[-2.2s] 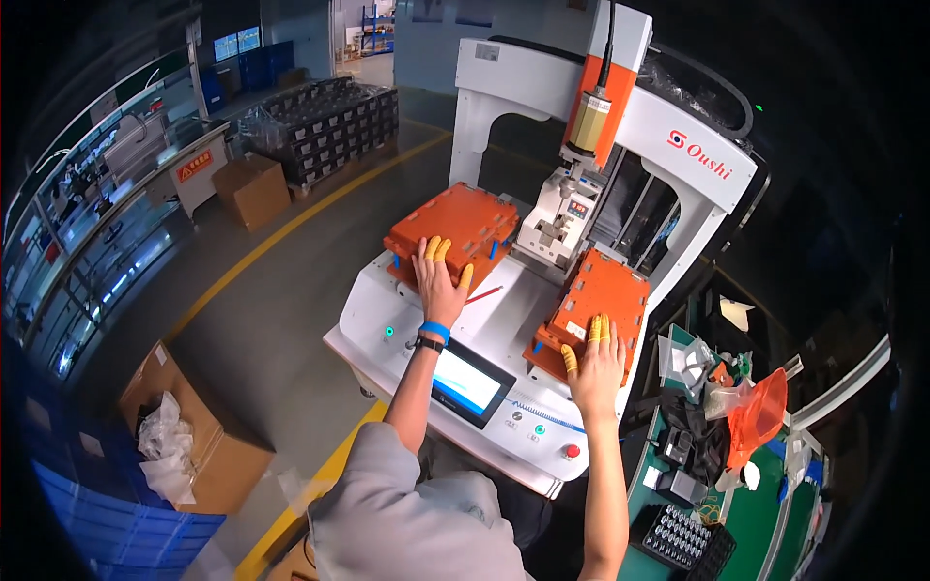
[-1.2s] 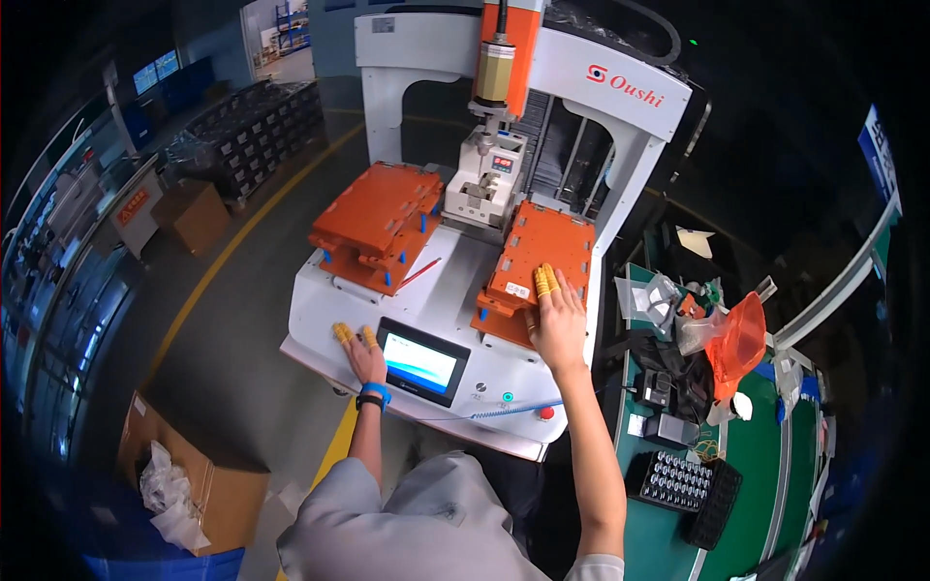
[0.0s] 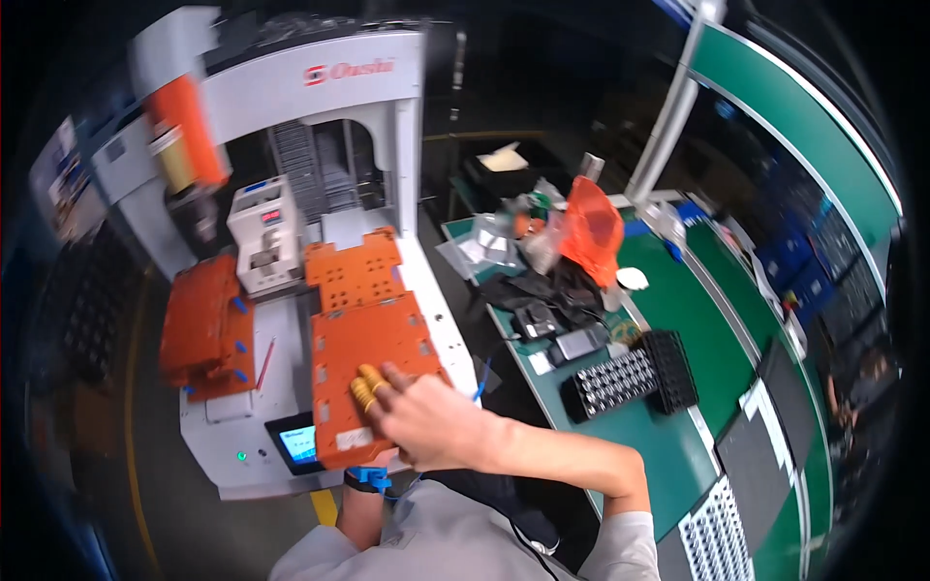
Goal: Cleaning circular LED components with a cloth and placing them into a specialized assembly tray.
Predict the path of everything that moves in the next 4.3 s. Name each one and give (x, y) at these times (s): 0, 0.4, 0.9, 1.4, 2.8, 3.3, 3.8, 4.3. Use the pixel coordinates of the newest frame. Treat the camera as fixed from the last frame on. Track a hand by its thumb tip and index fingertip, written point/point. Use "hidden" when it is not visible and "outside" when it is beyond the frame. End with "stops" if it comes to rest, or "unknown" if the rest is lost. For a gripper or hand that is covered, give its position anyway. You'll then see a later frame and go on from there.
orange hinged assembly tray: (378, 375) (398, 393) (614, 505) (650, 496) (662, 479) (658, 479) (651, 486) (651, 486)
round LED on white square plate: hidden hidden hidden hidden (680, 485) (680, 485) (678, 488) (692, 521)
round LED on white square plate: hidden hidden hidden hidden (663, 502) (663, 502) (656, 504) (667, 541)
left hand: (418, 407)/(383, 366) (429, 437)/(420, 404) (575, 528)/(600, 507) (618, 480)/(630, 496) (587, 486)/(596, 466) stops
right hand: (402, 439)/(368, 384) (425, 477)/(407, 442) (563, 547)/(594, 522) (613, 535)/(639, 504) (760, 406)/(762, 418) (757, 429)/(765, 434) (677, 495)/(674, 502) (687, 519)/(688, 526)

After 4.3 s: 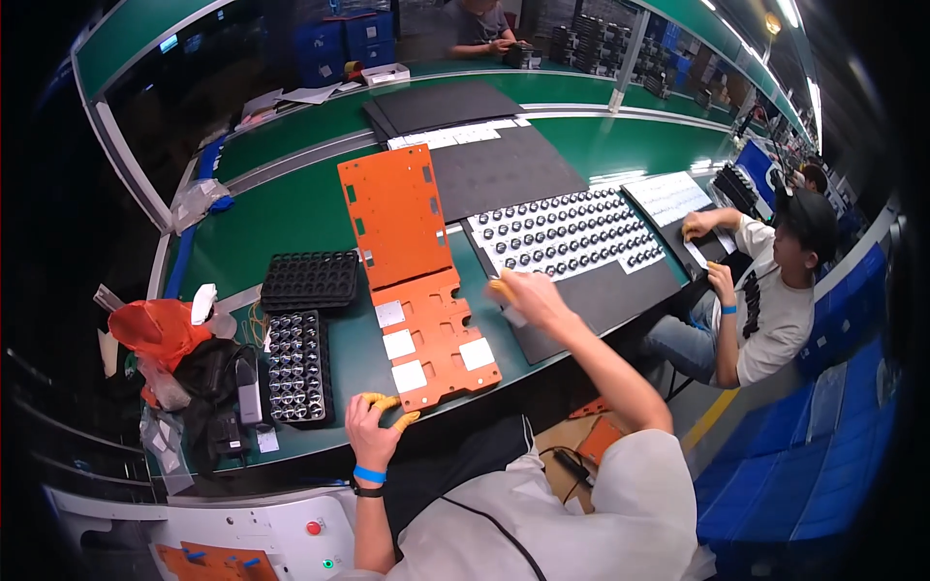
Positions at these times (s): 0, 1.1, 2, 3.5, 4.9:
round LED on white square plate: (497, 288) (618, 280) (624, 262) stops
round LED on white square plate: (514, 315) (527, 327) (531, 325) (611, 270) (614, 267)
round LED on white square plate: (475, 354) (475, 354) (475, 354) (475, 354) (592, 298)
left hand: (411, 416)/(392, 404) (413, 420)/(385, 407) (415, 419)/(387, 407) (416, 415)/(383, 407) (390, 393)/(379, 397)
right hand: (494, 286)/(505, 283) (617, 286)/(621, 273) (534, 322)/(552, 313) (604, 272)/(610, 260) (592, 297)/(598, 289)

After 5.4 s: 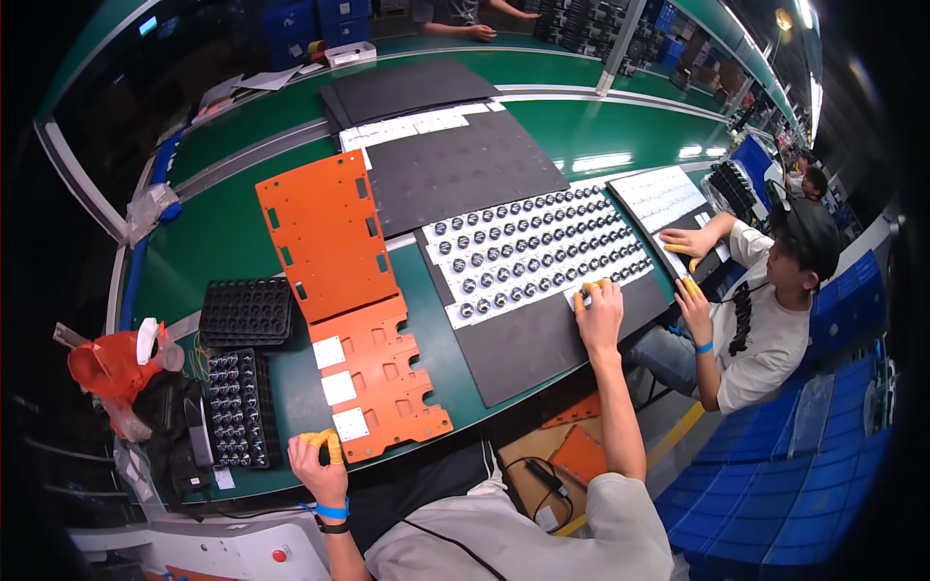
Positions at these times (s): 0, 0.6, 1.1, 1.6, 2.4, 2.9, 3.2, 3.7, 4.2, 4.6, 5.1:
round LED on white square plate: (350, 424) (349, 424) (377, 443) (443, 420) (566, 303) (571, 301) (563, 303) (575, 302) stops
round LED on white square plate: (339, 388) (339, 388) (339, 388) (339, 388) (339, 388) (339, 388) (339, 388) (339, 385) (407, 435) (413, 436) (399, 427)
round LED on white square plate: (328, 352) (328, 352) (328, 352) (328, 352) (328, 352) (328, 352) (328, 352) (325, 344) (406, 385) (529, 324) (550, 309)
left hand: (335, 435)/(327, 437) (339, 425)/(330, 426) (353, 427)/(371, 424) (427, 420)/(450, 411) (344, 445)/(347, 426) (338, 400)/(320, 384) (318, 361)/(309, 362) (310, 345)/(314, 348) (411, 392)/(430, 388) (410, 381)/(431, 393) (395, 380)/(413, 382)
right hand: (579, 296)/(587, 288) (439, 390)/(455, 387) (412, 435)/(404, 409) (456, 418)/(460, 396) (567, 309)/(573, 295) (571, 304)/(581, 287) (558, 314)/(564, 297) (538, 331)/(541, 316) (423, 399)/(427, 379) (533, 333)/(538, 320) (554, 313)/(559, 299)

